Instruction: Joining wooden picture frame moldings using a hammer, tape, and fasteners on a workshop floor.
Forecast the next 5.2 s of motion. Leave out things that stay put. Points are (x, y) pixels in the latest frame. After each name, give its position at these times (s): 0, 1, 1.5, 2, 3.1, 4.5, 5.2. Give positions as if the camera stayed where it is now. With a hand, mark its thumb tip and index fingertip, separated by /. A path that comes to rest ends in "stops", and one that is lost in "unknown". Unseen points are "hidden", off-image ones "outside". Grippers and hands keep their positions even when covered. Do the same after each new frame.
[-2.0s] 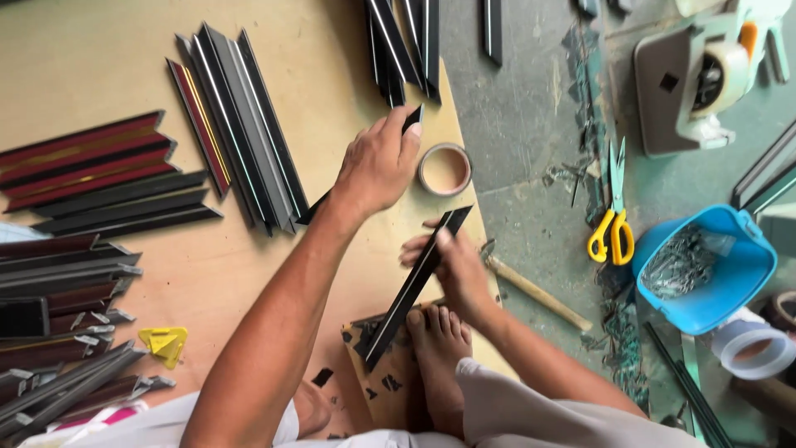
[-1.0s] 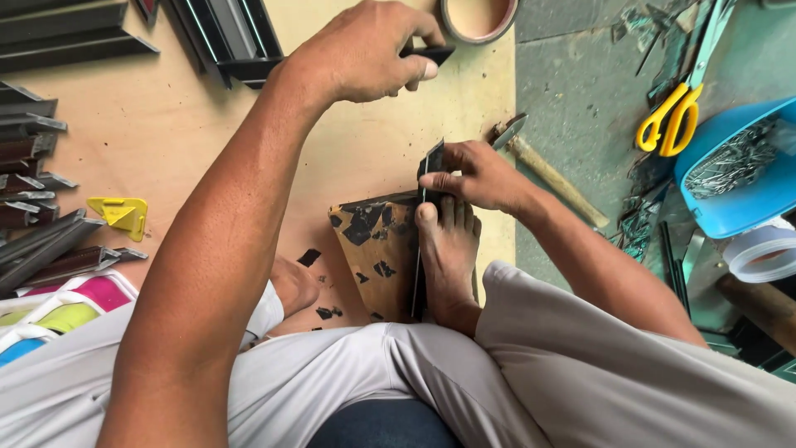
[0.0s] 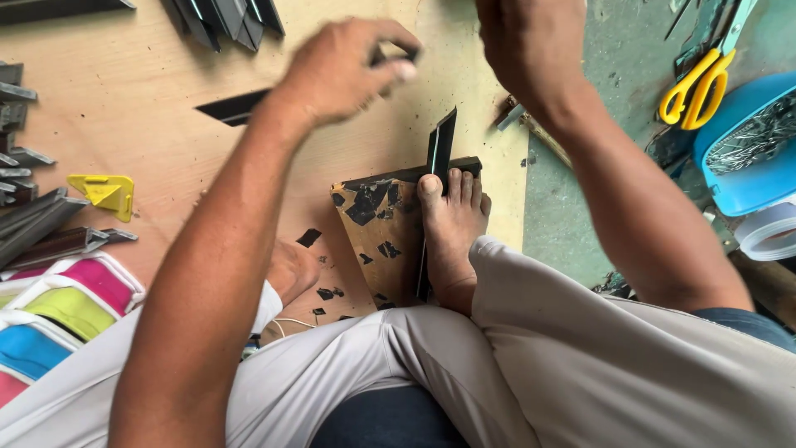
black frame molding with white stripe: (308, 82) (339, 115) (344, 110) (342, 110) (339, 119) (333, 118) (343, 123)
left hand: (411, 76)/(412, 51) (427, 155)/(414, 119) (470, 147)/(400, 129) (464, 123)/(402, 131) (470, 130)/(407, 133) (462, 129)/(401, 136) (465, 133)/(405, 144)
right hand: outside/(486, 4) (453, 108)/(451, 113) (458, 107)/(456, 111) unknown

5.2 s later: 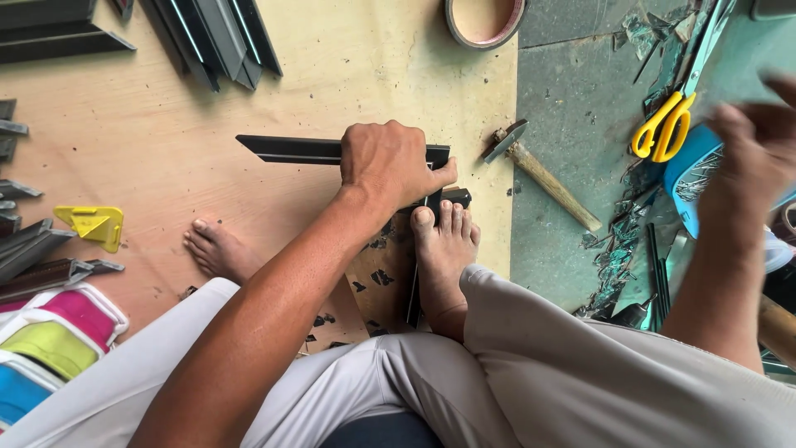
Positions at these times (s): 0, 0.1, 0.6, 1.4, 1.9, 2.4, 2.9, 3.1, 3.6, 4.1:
black frame molding with white stripe: (424, 230) (424, 231) (416, 221) (421, 224) (410, 222) stops
wooden-handled hammer: (546, 179) (546, 179) (546, 179) (546, 179) (667, 100) (512, 113) (521, 110) (525, 109) (536, 106) (536, 106)
thin metal nail: hidden hidden (451, 137) (448, 119) (448, 119) (448, 119) hidden hidden hidden (440, 141)
left hand: (456, 164)/(399, 172) (456, 164)/(401, 171) (455, 159)/(411, 160) (459, 153)/(408, 161) (451, 149)/(404, 165) (443, 149)/(408, 156) (448, 151)/(403, 165) (450, 153)/(404, 166) (449, 153)/(400, 167) (451, 160)/(404, 165)
right hand: (714, 115)/(742, 93) (634, 104)/(654, 72) (442, 119)/(442, 123) (493, 90)/(494, 68) (661, 127)/(655, 137) (547, 127)/(544, 118) (434, 95)/(416, 87) (432, 100)/(424, 89) (453, 103)/(444, 90) (435, 126)/(441, 127)

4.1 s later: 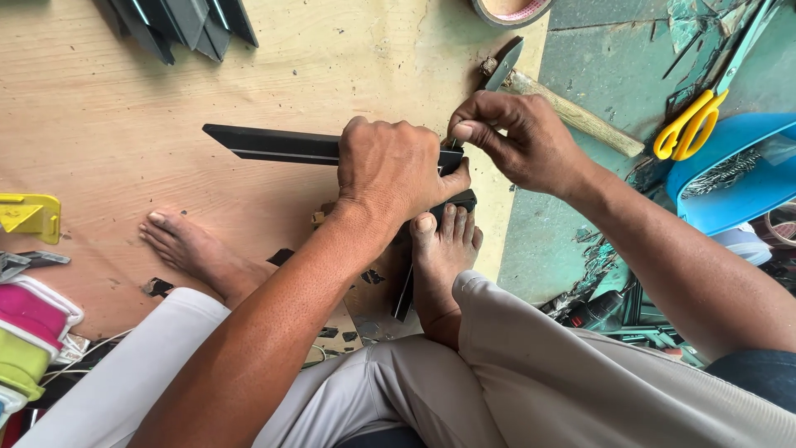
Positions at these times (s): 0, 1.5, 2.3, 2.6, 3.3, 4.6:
black frame molding with white stripe: (333, 149) (337, 139) (333, 133) (328, 165) (334, 152) hidden
black frame molding with white stripe: (420, 239) (404, 241) (401, 261) (400, 268) (411, 271) hidden
wooden-handled hammer: (567, 109) hidden (550, 126) (587, 85) (514, 184) (561, 236)
thin metal nail: (453, 143) (460, 122) hidden hidden hidden hidden
left hand: (467, 168)/(412, 170) (462, 154)/(409, 172) (462, 167)/(427, 166) (465, 155)/(427, 164) (447, 150)/(431, 144) outside
right hand: (454, 133)/(458, 131) (434, 225)/(447, 206) (625, 157)/(606, 124) (623, 142)/(610, 107) (521, 200)/(528, 171) outside

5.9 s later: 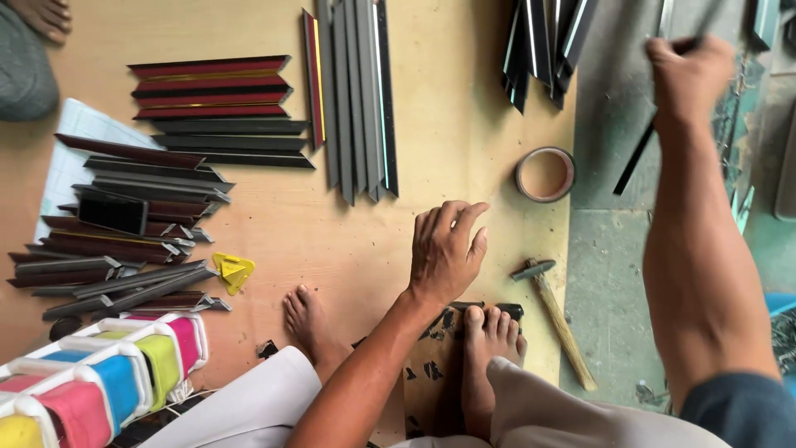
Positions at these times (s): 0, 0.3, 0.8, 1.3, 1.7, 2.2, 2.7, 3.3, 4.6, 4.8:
black frame molding with white stripe: hidden hidden (457, 145) (431, 150) (439, 187) (434, 228) (420, 234) stops
black frame molding with white stripe: (672, 87) (625, 131) (588, 182) (512, 230) (494, 277) (473, 312) (470, 303) stops
left hand: (482, 231)/(482, 200) (513, 157)/(541, 121) (487, 135)/(511, 105) (547, 165)/(541, 173) (509, 201)/(500, 192) (495, 255)/(497, 242) (485, 260)/(480, 251) (489, 288)/(456, 252) (504, 255)/(457, 253) (502, 254)/(458, 254)
right hand: (655, 49)/(668, 52) (582, 156)/(585, 143) (579, 184)/(541, 182) (515, 228)/(496, 219) (506, 245)/(497, 242) (480, 302)/(493, 295) (501, 243)/(496, 245) (499, 244)/(496, 246) (523, 235)/(517, 233) (708, 268)/(700, 257)

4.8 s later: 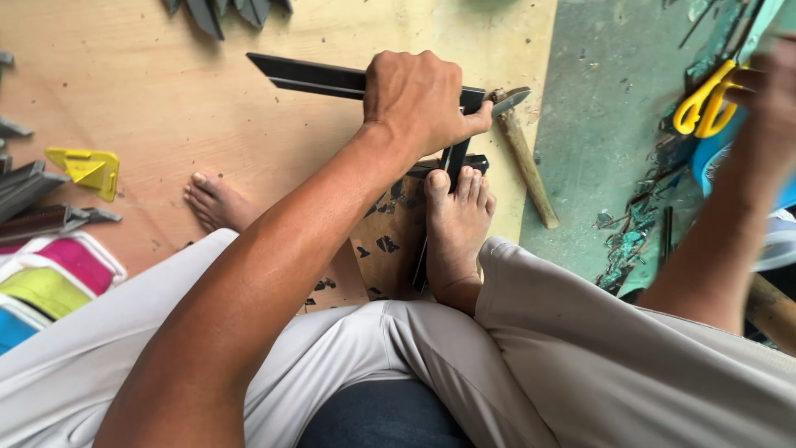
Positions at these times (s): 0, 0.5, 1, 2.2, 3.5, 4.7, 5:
black frame molding with white stripe: (366, 83) (364, 84) (356, 82) (363, 86) (369, 93) (374, 92) (372, 110)
black frame molding with white stripe: (444, 187) (445, 188) (450, 187) (449, 182) (450, 179) (432, 201) (428, 206)
wooden-handled hammer: (525, 162) (525, 162) (525, 162) (525, 162) (525, 162) (590, 29) (590, 44)
left hand: (493, 101)/(426, 108) (494, 106)/(431, 108) (491, 111)/(417, 115) (493, 109)/(431, 114) (506, 117)/(440, 112) (484, 116)/(444, 130) (491, 114)/(454, 119)
right hand: (756, 78)/(750, 61) (723, 148)/(727, 150) (777, 135)/(776, 130) outside/(792, 118) (484, 65)/(486, 66) (596, 65)/(591, 39) (614, 76)/(600, 38)

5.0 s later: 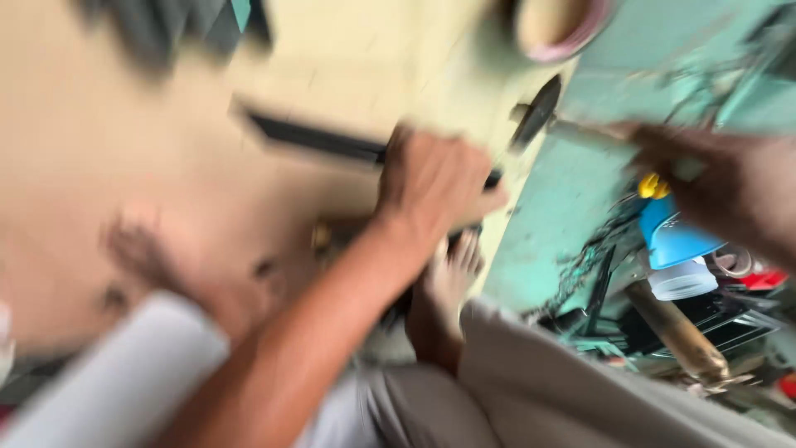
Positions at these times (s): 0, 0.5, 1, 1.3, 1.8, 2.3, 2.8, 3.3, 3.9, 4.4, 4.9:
black frame molding with white stripe: (371, 149) (364, 145) (377, 132) (390, 117) (376, 120) (379, 123) (381, 120) (377, 121) (378, 122) (364, 116) (364, 130)
black frame molding with white stripe: (420, 268) (422, 266) (429, 256) (448, 241) (444, 240) (445, 241) (451, 235) (451, 230) (456, 232) (444, 226) (427, 238)
wooden-handled hammer: (603, 133) (622, 118) (543, 205) (543, 205) (543, 205) (543, 205) (543, 205) (543, 205) (543, 205) (536, 189) hidden
thin metal nail: hidden hidden hidden hidden hidden hidden (528, 152) (511, 153) (506, 152) (502, 139) (502, 139)
left hand: (501, 184)/(461, 180) (501, 173)/(455, 181) (502, 186)/(450, 161) (469, 213)/(464, 126) (458, 182)/(461, 142) (463, 182)/(468, 146) (467, 179)/(467, 148) (455, 172)/(456, 158) (466, 206)/(446, 156) (506, 183)/(431, 156) (504, 155)/(438, 165)
right hand: (628, 180)/(619, 136) (637, 169)/(634, 135) (648, 228)/(648, 221) (665, 222)/(668, 217) (698, 226)/(704, 221) (712, 212)/(719, 195) (556, 130)/(544, 133) (519, 138)/(512, 141) (511, 142)/(512, 146) (532, 212)/(557, 192) (418, 230)/(429, 219)

